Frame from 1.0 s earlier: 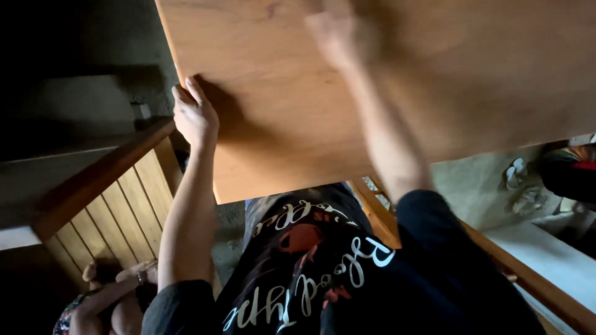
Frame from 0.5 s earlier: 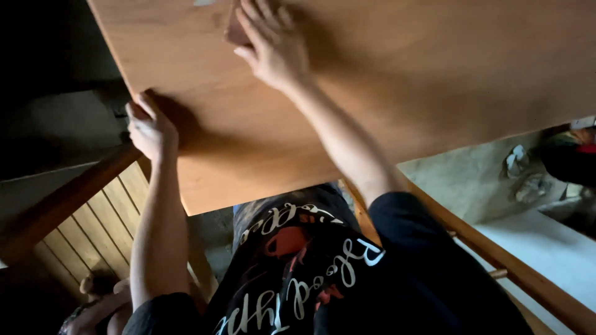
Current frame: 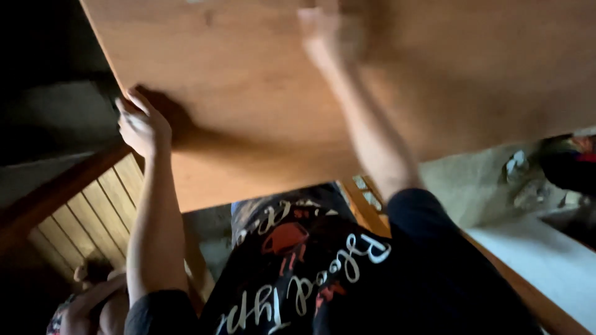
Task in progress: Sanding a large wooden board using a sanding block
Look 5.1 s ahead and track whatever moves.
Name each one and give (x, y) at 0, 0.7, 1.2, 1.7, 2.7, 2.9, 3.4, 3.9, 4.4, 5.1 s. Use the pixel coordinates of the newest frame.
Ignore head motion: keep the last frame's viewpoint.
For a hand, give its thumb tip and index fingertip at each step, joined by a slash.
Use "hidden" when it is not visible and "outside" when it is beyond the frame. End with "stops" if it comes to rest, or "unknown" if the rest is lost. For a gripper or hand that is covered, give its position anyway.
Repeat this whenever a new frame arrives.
reddish-brown sanding block: (321, 7) (275, 44) (480, 25) (275, 56) (420, 21) (416, 27) (461, 37) (278, 67) (345, 29) (404, 17)
right hand: (315, 28)/(321, 36) (260, 68)/(270, 39) (469, 24)/(468, 27) (267, 84)/(271, 46) (399, 19)/(415, 30) (395, 30)/(434, 12) (440, 38)/(466, 20) (269, 93)/(275, 59) (320, 41)/(351, 16) (374, 30)/(401, 9)

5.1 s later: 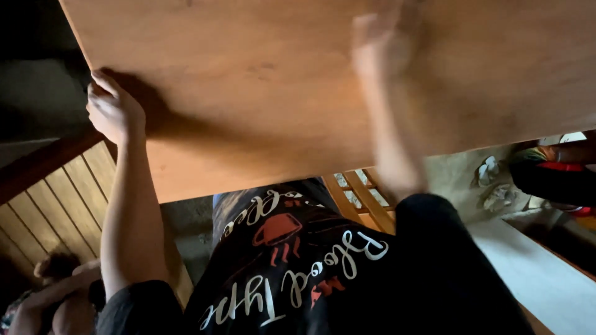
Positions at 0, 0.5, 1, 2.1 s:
reddish-brown sanding block: (387, 13) (452, 28) (326, 28) (193, 65)
left hand: (92, 73)/(111, 88) (91, 72)/(110, 82) (92, 71)/(110, 82) (112, 97)/(139, 93)
right hand: (358, 24)/(385, 4) (431, 17)/(447, 12) (314, 50)/(324, 45) (174, 74)/(181, 52)

